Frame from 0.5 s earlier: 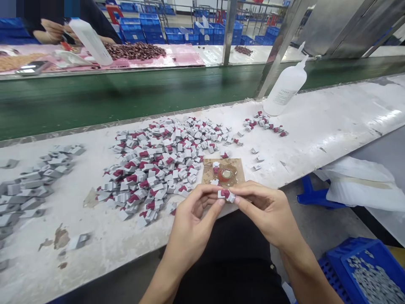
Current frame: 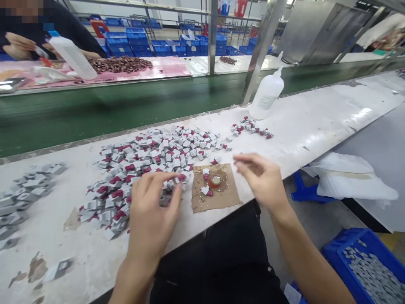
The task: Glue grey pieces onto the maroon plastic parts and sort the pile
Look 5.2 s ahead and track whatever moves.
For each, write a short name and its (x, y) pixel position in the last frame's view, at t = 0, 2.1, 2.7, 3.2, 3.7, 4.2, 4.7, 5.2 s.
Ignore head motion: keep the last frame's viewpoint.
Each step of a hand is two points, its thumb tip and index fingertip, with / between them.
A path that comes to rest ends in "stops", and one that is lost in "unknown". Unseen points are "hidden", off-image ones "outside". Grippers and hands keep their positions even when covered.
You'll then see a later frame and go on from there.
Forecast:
maroon and grey plastic part: hidden hidden (247, 188) (229, 183) (222, 182) (224, 195) (217, 213) hidden
small grey plastic piece: hidden outside (76, 277) (165, 234) (186, 215) (211, 197) (209, 212) hidden
left hand: (182, 185)/(182, 180) outside unknown

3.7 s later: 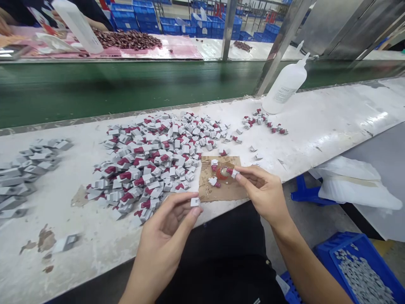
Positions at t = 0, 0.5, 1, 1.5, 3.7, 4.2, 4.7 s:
maroon and grey plastic part: (232, 172) (236, 186) (228, 203) hidden hidden hidden hidden
small grey plastic piece: (195, 202) (222, 186) (220, 202) hidden hidden hidden hidden
left hand: (199, 206)/(196, 197) (228, 190)/(227, 182) (225, 206)/(229, 200) (166, 177)/(158, 168) (130, 243)/(130, 245) unknown
right hand: (235, 174)/(233, 168) (239, 190)/(236, 180) (231, 207)/(225, 198) (258, 137)/(254, 127) (237, 179)/(234, 171) (235, 176)/(230, 170) (233, 175)/(229, 170)

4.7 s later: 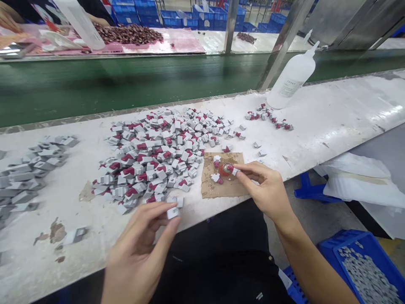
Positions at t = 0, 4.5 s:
right hand: (236, 171)/(231, 166) (268, 173)/(267, 171)

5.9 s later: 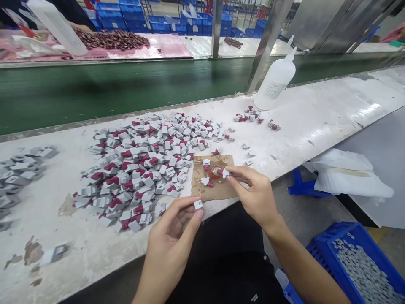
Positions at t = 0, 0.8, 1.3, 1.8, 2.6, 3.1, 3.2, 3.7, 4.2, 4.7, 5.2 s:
maroon and grey plastic part: (223, 172) (223, 193) (195, 185) (153, 149) hidden hidden hidden hidden hidden hidden hidden
small grey plastic piece: (198, 204) (213, 193) (184, 188) hidden hidden hidden hidden hidden hidden hidden hidden
maroon and grey plastic part: hidden hidden hidden (252, 116) (258, 144) (264, 169) (261, 169) (246, 177) (231, 174) (224, 173) (222, 172)
small grey plastic piece: hidden hidden hidden hidden hidden hidden hidden (184, 216) (195, 208) (197, 206) (206, 190)
left hand: (202, 209)/(199, 201) (219, 196)/(220, 189) (187, 190)/(188, 182) (156, 150)/(155, 145) outside unknown
right hand: (227, 176)/(222, 168) (227, 196)/(222, 187) (224, 190)/(219, 178) (253, 121)/(247, 111) unknown

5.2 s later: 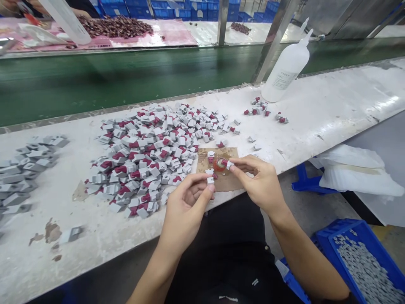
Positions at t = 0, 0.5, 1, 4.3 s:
maroon and grey plastic part: (227, 164) (227, 174) (223, 193) hidden
small grey plastic piece: (211, 181) (216, 176) (215, 192) hidden
left hand: (216, 183)/(211, 177) (223, 177)/(218, 172) (221, 194)/(221, 187) unknown
right hand: (228, 166)/(226, 161) (230, 177)/(226, 169) (225, 196)/(218, 187) (230, 169)/(228, 161)

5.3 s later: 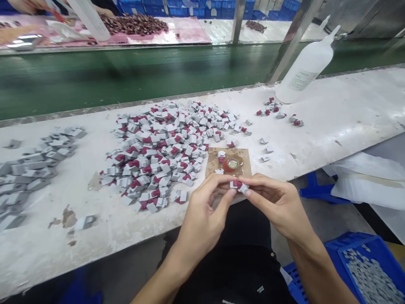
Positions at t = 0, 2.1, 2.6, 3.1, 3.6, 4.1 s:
maroon and grey plastic part: hidden hidden (280, 169) (259, 169) (237, 166) (240, 178)
small grey plastic piece: hidden hidden hidden (183, 198) (208, 199) (222, 178)
left hand: (235, 187)/(239, 180) (25, 223)/(10, 232) unknown

